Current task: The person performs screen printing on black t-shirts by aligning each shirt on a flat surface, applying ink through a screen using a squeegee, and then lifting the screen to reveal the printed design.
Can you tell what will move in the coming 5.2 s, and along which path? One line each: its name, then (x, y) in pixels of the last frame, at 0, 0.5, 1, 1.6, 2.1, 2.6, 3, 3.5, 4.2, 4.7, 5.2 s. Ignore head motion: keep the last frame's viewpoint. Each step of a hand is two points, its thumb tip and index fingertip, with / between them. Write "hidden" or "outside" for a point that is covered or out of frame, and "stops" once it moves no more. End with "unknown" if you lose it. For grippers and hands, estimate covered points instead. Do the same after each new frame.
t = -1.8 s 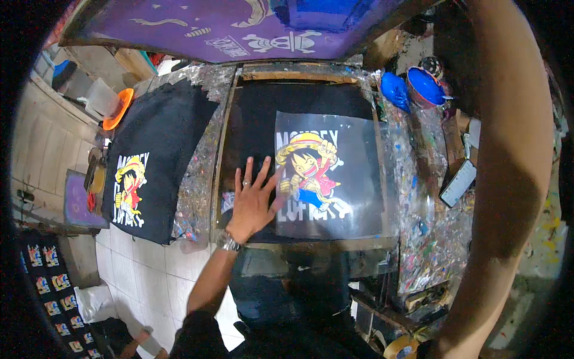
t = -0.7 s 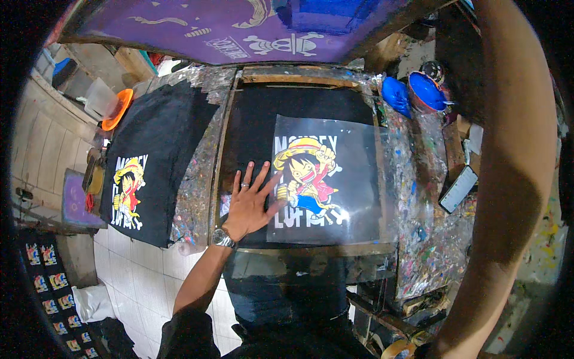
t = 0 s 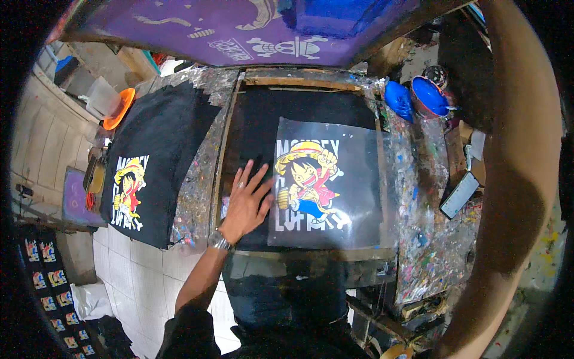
wooden screen frame with purple mesh: hidden (236, 87) (267, 172) (270, 168) (267, 170) (257, 169) (207, 102) (238, 30) (233, 25) (250, 33) (255, 31)
small squeegee: hidden hidden (300, 251) (308, 232) (309, 206) (305, 245) outside hidden hidden hidden hidden
clear plastic sheet with blue mark: (327, 183) (327, 183) (327, 183) (327, 183) (327, 183) (327, 183) (369, 182) (382, 195) (382, 195) (327, 183) (327, 191)
black t-shirt with cartoon print: (301, 169) (301, 169) (301, 169) (301, 169) (301, 169) (301, 169) (301, 169) (285, 175) (147, 167) (145, 182) (145, 182)
left hand: (267, 199)/(270, 182) (235, 178)/(212, 121) (255, 267)/(244, 255) (261, 263)/(249, 251) (259, 263)/(247, 254) (242, 257)/(227, 243) (365, 275)/(364, 247) (235, 261)/(236, 250) (69, 167)/(63, 155) (296, 239)/(304, 230) (275, 246)/(284, 230)

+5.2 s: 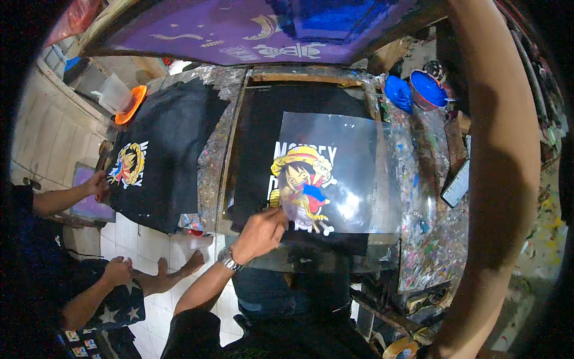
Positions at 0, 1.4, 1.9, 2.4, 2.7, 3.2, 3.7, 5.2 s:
wooden screen frame with purple mesh: (265, 27) hidden (250, 28) (271, 151) (276, 154) (276, 155) (277, 153) (249, 17)
small squeegee: hidden hidden hidden (305, 217) (315, 224) (308, 186) (315, 161) hidden
clear plastic sheet with blue mark: (330, 172) (333, 171) (344, 168) (323, 168) stops
black t-shirt with cartoon print: (303, 166) (307, 158) (370, 164) (370, 164) (370, 164) (370, 164) hidden (284, 159)
left hand: (282, 231)/(290, 216) (281, 184)/(283, 160) (326, 214)/(332, 194) (242, 242)/(236, 229) (260, 246)/(249, 235) (260, 246)/(247, 237) (259, 247)/(248, 236) (223, 216)/(219, 207)

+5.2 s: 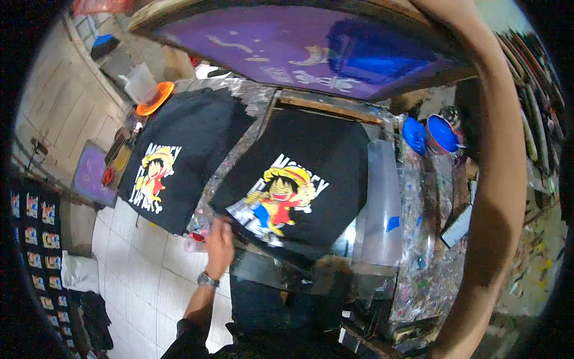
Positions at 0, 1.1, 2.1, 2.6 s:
wooden screen frame with purple mesh: (305, 49) (327, 30) (304, 34) (325, 21)
black t-shirt with cartoon print: (300, 184) (181, 158) (178, 161) (187, 171)
left hand: (233, 228)/(231, 218) (194, 191)/(192, 185) (236, 194)/(236, 193) (288, 238)/(279, 229)

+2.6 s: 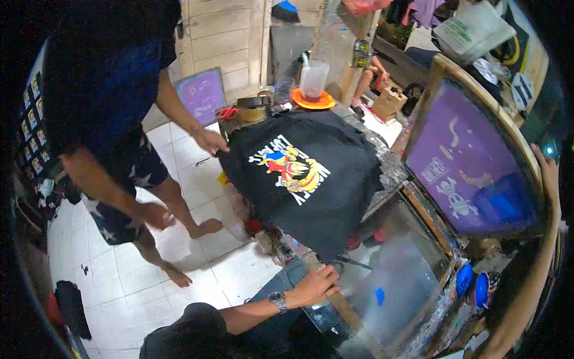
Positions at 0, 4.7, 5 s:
wooden screen frame with purple mesh: (471, 157) hidden (463, 188)
clear plastic sheet with blue mark: (399, 283) (399, 283) (403, 294)
left hand: (337, 289)/(336, 278) (369, 270)/(384, 261) (360, 294)/(372, 288)

